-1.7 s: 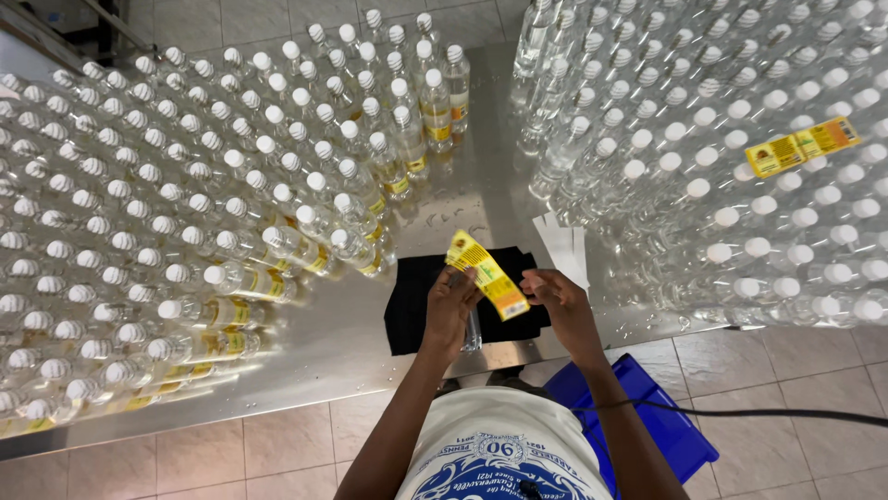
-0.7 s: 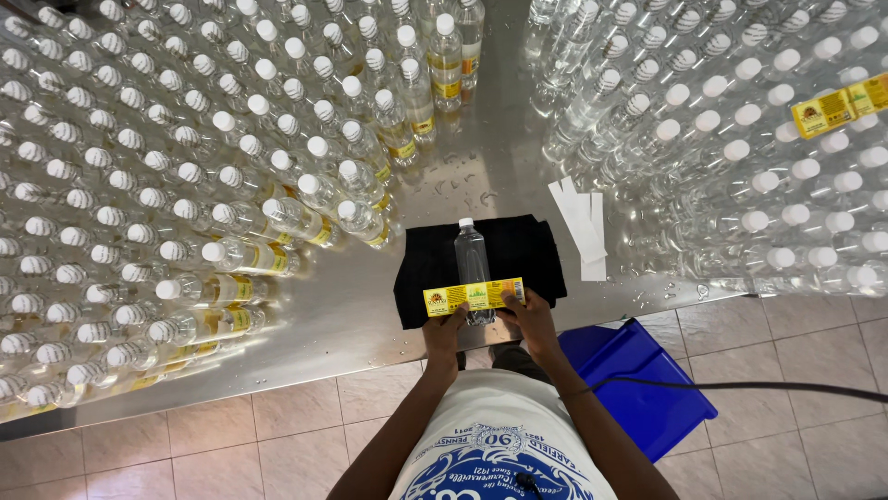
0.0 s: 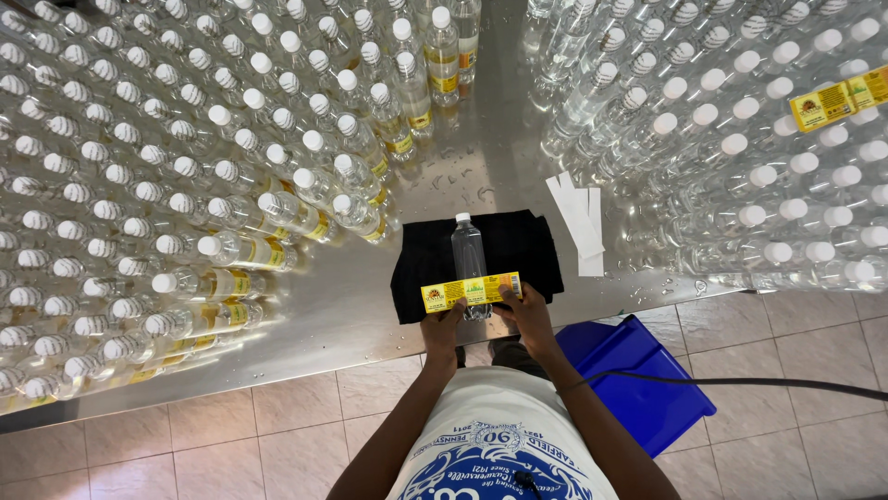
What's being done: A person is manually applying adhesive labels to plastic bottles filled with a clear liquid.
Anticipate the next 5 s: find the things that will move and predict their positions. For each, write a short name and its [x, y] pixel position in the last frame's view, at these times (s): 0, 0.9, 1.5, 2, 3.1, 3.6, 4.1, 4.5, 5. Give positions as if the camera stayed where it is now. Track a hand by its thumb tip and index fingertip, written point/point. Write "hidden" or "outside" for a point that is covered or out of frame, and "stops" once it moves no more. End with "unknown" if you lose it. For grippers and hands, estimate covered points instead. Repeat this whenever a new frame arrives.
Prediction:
clear plastic bottle with white cap: [470, 265] [473, 264] [412, 285] [365, 307] hidden hidden hidden hidden hidden
yellow adhesive label: [472, 292] [482, 291] [459, 290] [407, 303] hidden hidden hidden hidden hidden
clear plastic bottle with white cap: hidden hidden hidden hidden [711, 248] [670, 232] [495, 264] [503, 255] [490, 251]
left hand: [471, 299]/[464, 312] [468, 307]/[441, 299] [466, 312]/[446, 275] [427, 321]/[399, 280] [434, 291]/[418, 285] unknown
right hand: [500, 291]/[500, 293] [474, 306]/[505, 296] [457, 324]/[508, 254] [420, 334]/[401, 290] [742, 234]/[757, 223] [665, 217]/[675, 214] [467, 227]/[487, 228] [569, 194]/[561, 194] [866, 137]/[844, 84]

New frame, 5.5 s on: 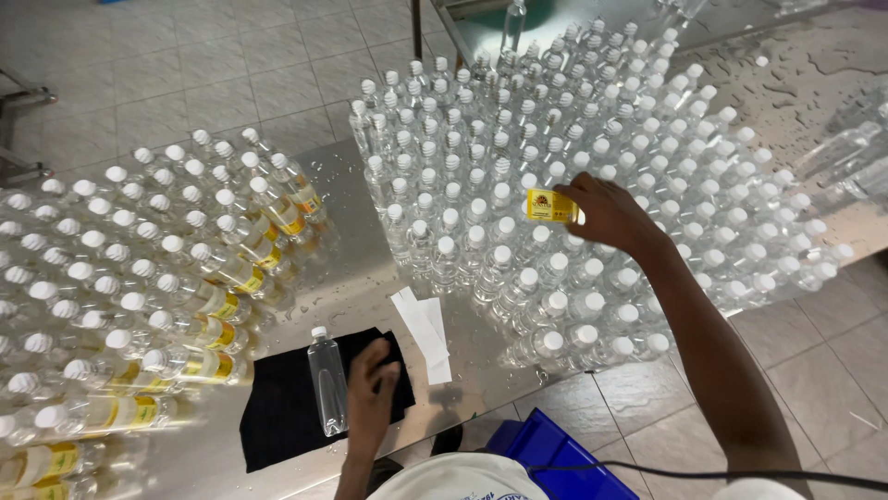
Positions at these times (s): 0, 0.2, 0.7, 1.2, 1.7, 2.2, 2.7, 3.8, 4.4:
stack of yellow labels: [566, 207] [510, 273] [390, 361] [342, 362] [332, 354] [395, 364] [514, 279] [565, 227] [557, 233]
thin rubber band: hidden hidden hidden [378, 399] [433, 367] hidden hidden [419, 349] [419, 349]
left hand: [395, 371]/[386, 349] [450, 344]/[440, 308] [389, 323]/[399, 335] [332, 324]/[340, 336] [315, 325]/[320, 330] [387, 337]/[397, 333] [461, 308]/[469, 291] [379, 380]/[392, 372] [393, 329]/[387, 317]
right hand: [572, 234]/[554, 198] [504, 292]/[500, 263] [399, 375]/[395, 369] [374, 423]/[372, 417] [418, 365]/[423, 366] [412, 376]/[410, 368] [513, 303]/[520, 290] [573, 242]/[579, 244] [470, 345]/[440, 317]

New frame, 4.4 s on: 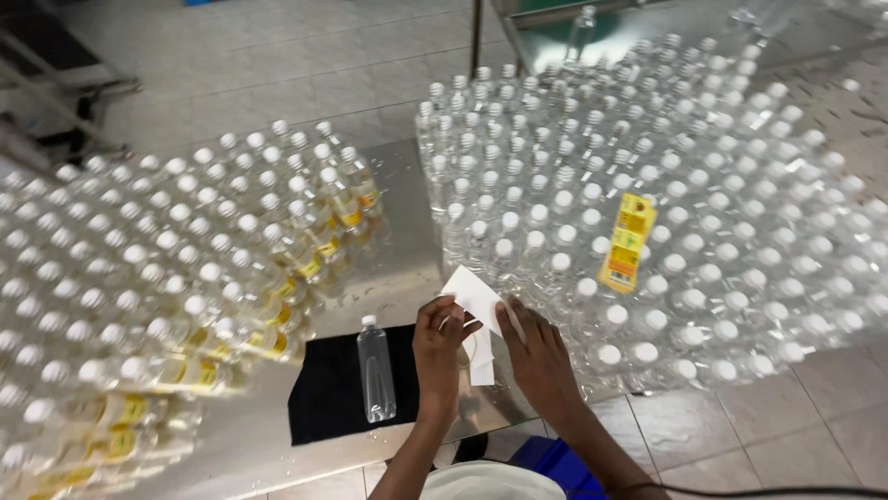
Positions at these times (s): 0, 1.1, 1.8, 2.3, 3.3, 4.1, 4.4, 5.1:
yellow adhesive label: [481, 301] [369, 362] [360, 343] [331, 358] [323, 392] [296, 387] [308, 398] [383, 423]
left hand: [460, 320]/[452, 309] [353, 368]/[360, 360] [332, 399]/[330, 363] [292, 387]/[294, 374] [303, 393]/[317, 380] [283, 375]/[277, 356] [296, 382]/[291, 363] [354, 376]/[376, 376]
right hand: [528, 346]/[503, 315] [365, 384]/[363, 350] [376, 353]/[383, 347] [323, 397]/[341, 356] [319, 398]/[330, 373] [358, 393]/[362, 380] [330, 393]/[333, 396] [382, 399]/[383, 387]

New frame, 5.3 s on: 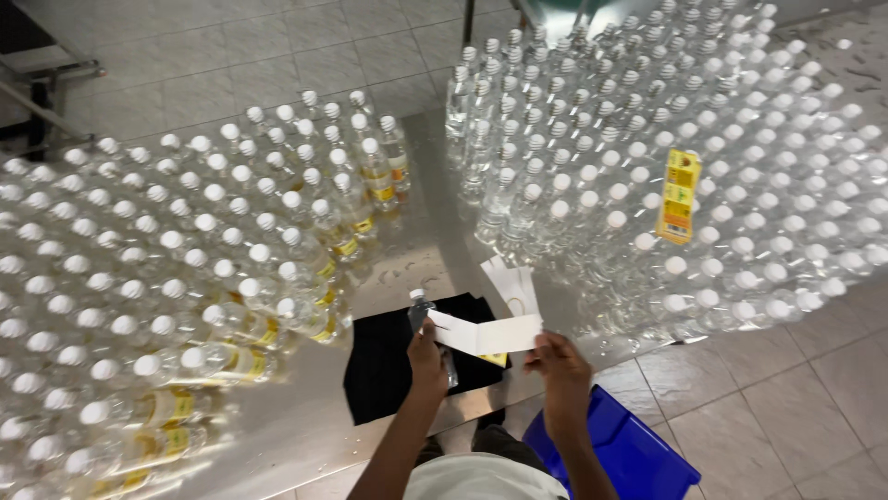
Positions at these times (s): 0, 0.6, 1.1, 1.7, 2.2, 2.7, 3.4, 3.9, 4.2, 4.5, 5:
clear plastic bottle with white cap: [430, 337] [430, 337] [430, 337] [430, 337] [430, 337] [430, 337] [429, 336] [419, 325] [393, 350] [383, 386] [288, 416]
yellow adhesive label: [508, 337] [614, 279] [469, 324] [440, 352] [437, 361] [437, 360] [439, 357] [449, 344] [432, 339] [415, 383] [317, 414]
white backing paper strip: [452, 331] [539, 288] [559, 300] stops
left hand: [429, 323]/[438, 324] [522, 287]/[521, 291] [457, 338]/[458, 342] [430, 369]/[427, 369] [429, 369]/[429, 387] [430, 367]/[430, 382] [436, 370]/[420, 375] [436, 372]/[423, 354] [442, 360]/[417, 341] [439, 386]/[407, 359] [338, 413]/[302, 405]
right hand: [540, 349]/[536, 344] [612, 326]/[601, 314] [529, 339]/[518, 326] [458, 365]/[456, 367] [452, 365]/[462, 368] [454, 364]/[462, 366] [438, 376]/[471, 350] [446, 380]/[463, 340] [449, 382]/[475, 318] [433, 403]/[416, 368] [396, 391]/[381, 364]

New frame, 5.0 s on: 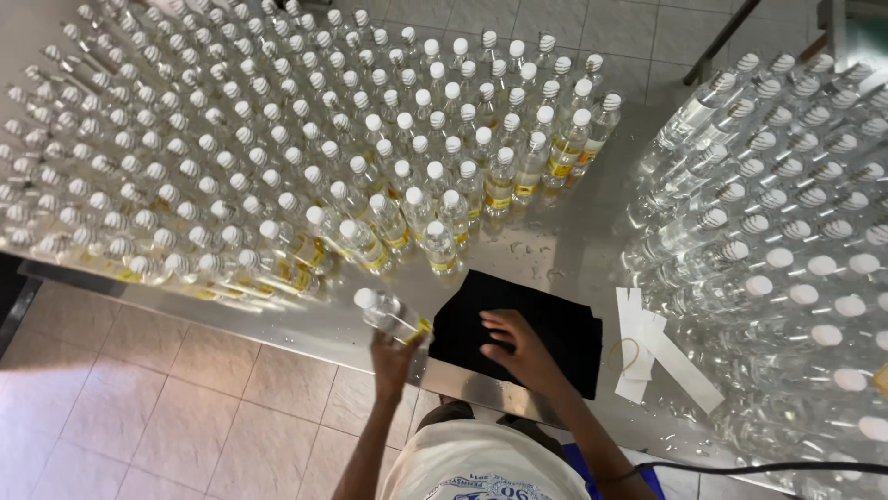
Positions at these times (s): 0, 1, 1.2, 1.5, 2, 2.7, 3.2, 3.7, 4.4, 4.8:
clear plastic bottle with white cap: [393, 318] [331, 250] stops
yellow adhesive label: [413, 331] [343, 257] stops
clear plastic bottle with white cap: hidden [778, 435] [736, 421] [611, 366] [518, 314] [534, 320] stops
yellow adhesive label: hidden hidden hidden hidden outside outside [628, 317] [584, 314] [542, 324] [536, 323]
left hand: [428, 340]/[402, 315] [430, 311]/[428, 313] [536, 370]/[533, 348] [626, 399]/[608, 360] [551, 324]/[520, 315] [561, 316]/[545, 295] [603, 301]/[605, 303] [565, 307]/[574, 317] [530, 317]/[534, 310] [524, 324]/[536, 318]
right hand: [487, 355]/[485, 323] [804, 431]/[825, 450] [749, 411]/[758, 422] [659, 354]/[656, 354] outside outside [628, 377]/[652, 361] [583, 337]/[597, 308] [530, 334]/[541, 308] [535, 325]/[537, 313]

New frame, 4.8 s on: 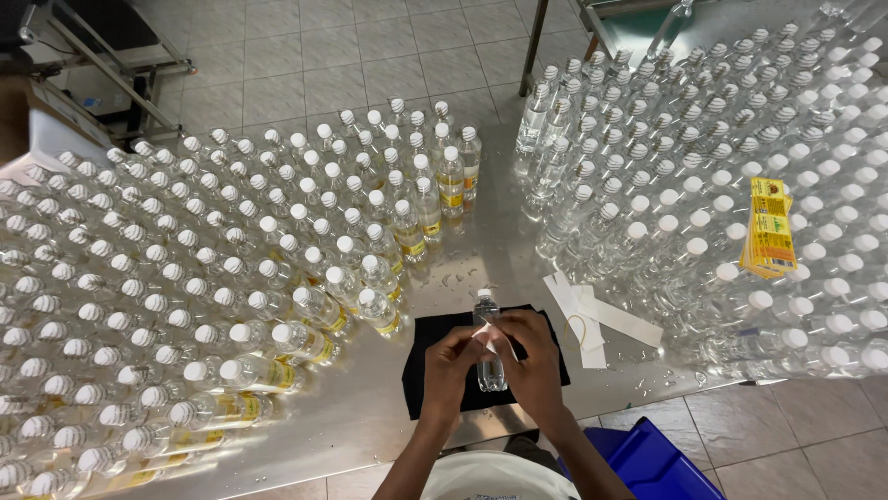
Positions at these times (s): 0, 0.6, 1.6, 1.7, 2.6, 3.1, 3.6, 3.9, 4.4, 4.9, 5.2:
yellow adhesive label: [493, 340] [474, 324] [498, 345] [503, 348] [620, 327] [734, 309] [573, 318] [504, 318] [487, 351] [491, 360] [492, 362]
white backing paper strip: hidden hidden [489, 347] [492, 345] [553, 334] [572, 296] [571, 304] stops
left hand: [483, 345]/[491, 335] [444, 326]/[441, 313] [485, 343]/[495, 332] [484, 338]/[498, 335] [536, 321]/[535, 319] [590, 312]/[562, 300] [561, 330]/[559, 325] [490, 334]/[488, 342] [474, 361]/[470, 368] [481, 368]/[472, 373] [481, 368]/[474, 374]
right hand: [492, 342]/[489, 331] [518, 357]/[511, 356] [503, 351]/[492, 346] [509, 352]/[499, 349] [651, 343]/[645, 330] [741, 330]/[737, 321] [581, 325]/[568, 308] [556, 348]/[548, 357] [506, 361]/[508, 363] [506, 367]/[512, 370] [507, 368]/[513, 374]

